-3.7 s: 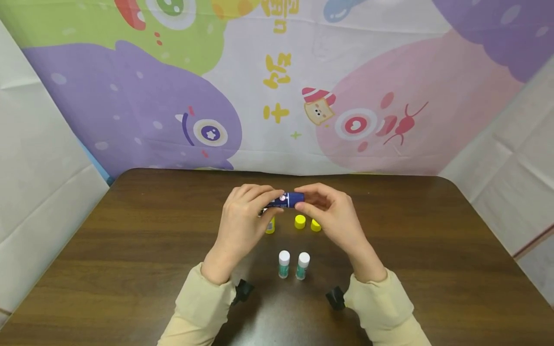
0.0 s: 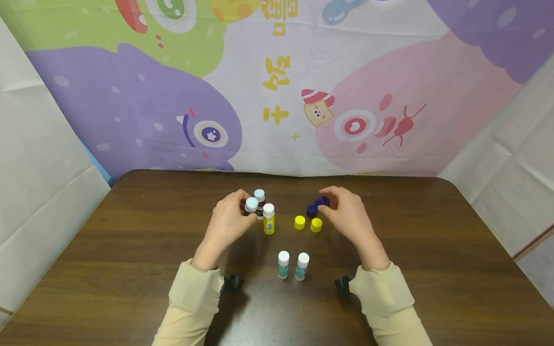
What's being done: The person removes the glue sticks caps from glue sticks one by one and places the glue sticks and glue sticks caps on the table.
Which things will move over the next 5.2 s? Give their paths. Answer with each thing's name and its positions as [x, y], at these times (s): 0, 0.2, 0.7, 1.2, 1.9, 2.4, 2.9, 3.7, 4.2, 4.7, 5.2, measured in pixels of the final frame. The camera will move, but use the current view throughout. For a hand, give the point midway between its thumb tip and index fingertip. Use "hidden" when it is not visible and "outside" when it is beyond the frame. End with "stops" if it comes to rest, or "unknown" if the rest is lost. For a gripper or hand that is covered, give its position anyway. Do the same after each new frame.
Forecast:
dark blue glue stick: [250, 210] [250, 214] [249, 220] stops
dark blue cap: [322, 204] [326, 206] [330, 215] [330, 221] [330, 222] [330, 221] [330, 221] [330, 221] [330, 221] [330, 221] hidden
green glue stick: [300, 271] [300, 271] [300, 271] [300, 271] [300, 271] [300, 271] [300, 271] [301, 272] [294, 243] [282, 209] [279, 207]
white cap: [303, 259] [303, 259] [303, 259] [303, 259] [303, 259] [303, 259] [303, 259] [304, 259] [305, 236] [302, 205] [300, 205]
left hand: [251, 208] [251, 211] [249, 215] [249, 218] [250, 218] [250, 213] [254, 204] [281, 238] [286, 232] [287, 208] [283, 203]
right hand: [315, 199] [318, 203] [322, 211] [322, 217] [322, 219] [323, 211] [305, 215] [297, 256] [298, 233] [298, 206] [296, 201]

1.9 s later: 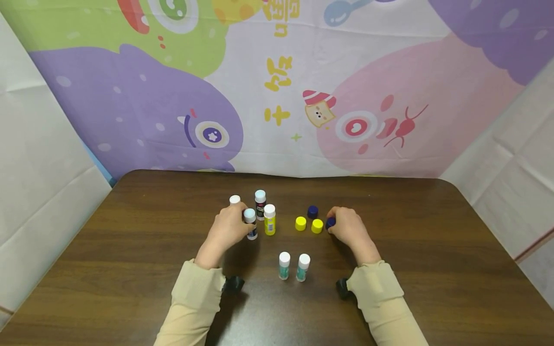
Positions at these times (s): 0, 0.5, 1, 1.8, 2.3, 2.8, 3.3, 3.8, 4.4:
green glue stick: [302, 272] [302, 272] [302, 272] [302, 272] [294, 244] [283, 210] [280, 208] stops
white cap: [305, 260] [305, 260] [305, 260] [305, 260] [306, 236] [303, 206] stops
left hand: [251, 218] [251, 214] [255, 205] [282, 239] [287, 233] [288, 209] [285, 204] stops
right hand: [323, 220] [323, 212] [306, 216] [298, 257] [299, 234] [299, 207] stops

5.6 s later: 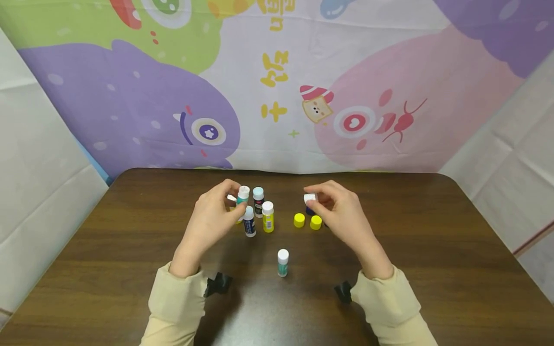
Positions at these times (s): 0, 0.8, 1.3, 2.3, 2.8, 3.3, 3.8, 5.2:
green glue stick: [241, 203] [229, 217] [230, 223] [231, 227] [231, 227] [232, 228] [232, 228] hidden
white cap: [310, 199] [310, 222] [309, 233] stops
green glue stick: [282, 268] [282, 268] [282, 268] [282, 268] [282, 268] [282, 268] [282, 268] [283, 242]
white cap: [283, 256] [283, 256] [283, 256] [283, 256] [283, 256] [283, 256] [283, 256] [294, 231]
left hand: [242, 197] [228, 213] [228, 216] [228, 219] [229, 219] [229, 216] [230, 202] [256, 215]
right hand: [302, 195] [304, 219] [303, 230] [304, 232] [304, 233] [300, 225] [276, 243] [286, 229]

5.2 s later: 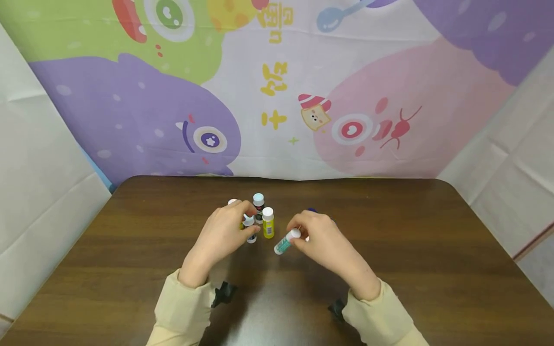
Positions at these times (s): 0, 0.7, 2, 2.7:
green glue stick: [283, 246] [277, 217] [270, 211] hidden
white cap: [293, 235] [296, 213] [299, 209] hidden
left hand: [256, 220] [281, 216] [273, 211] unknown
right hand: [286, 234] [291, 211] [293, 208] unknown

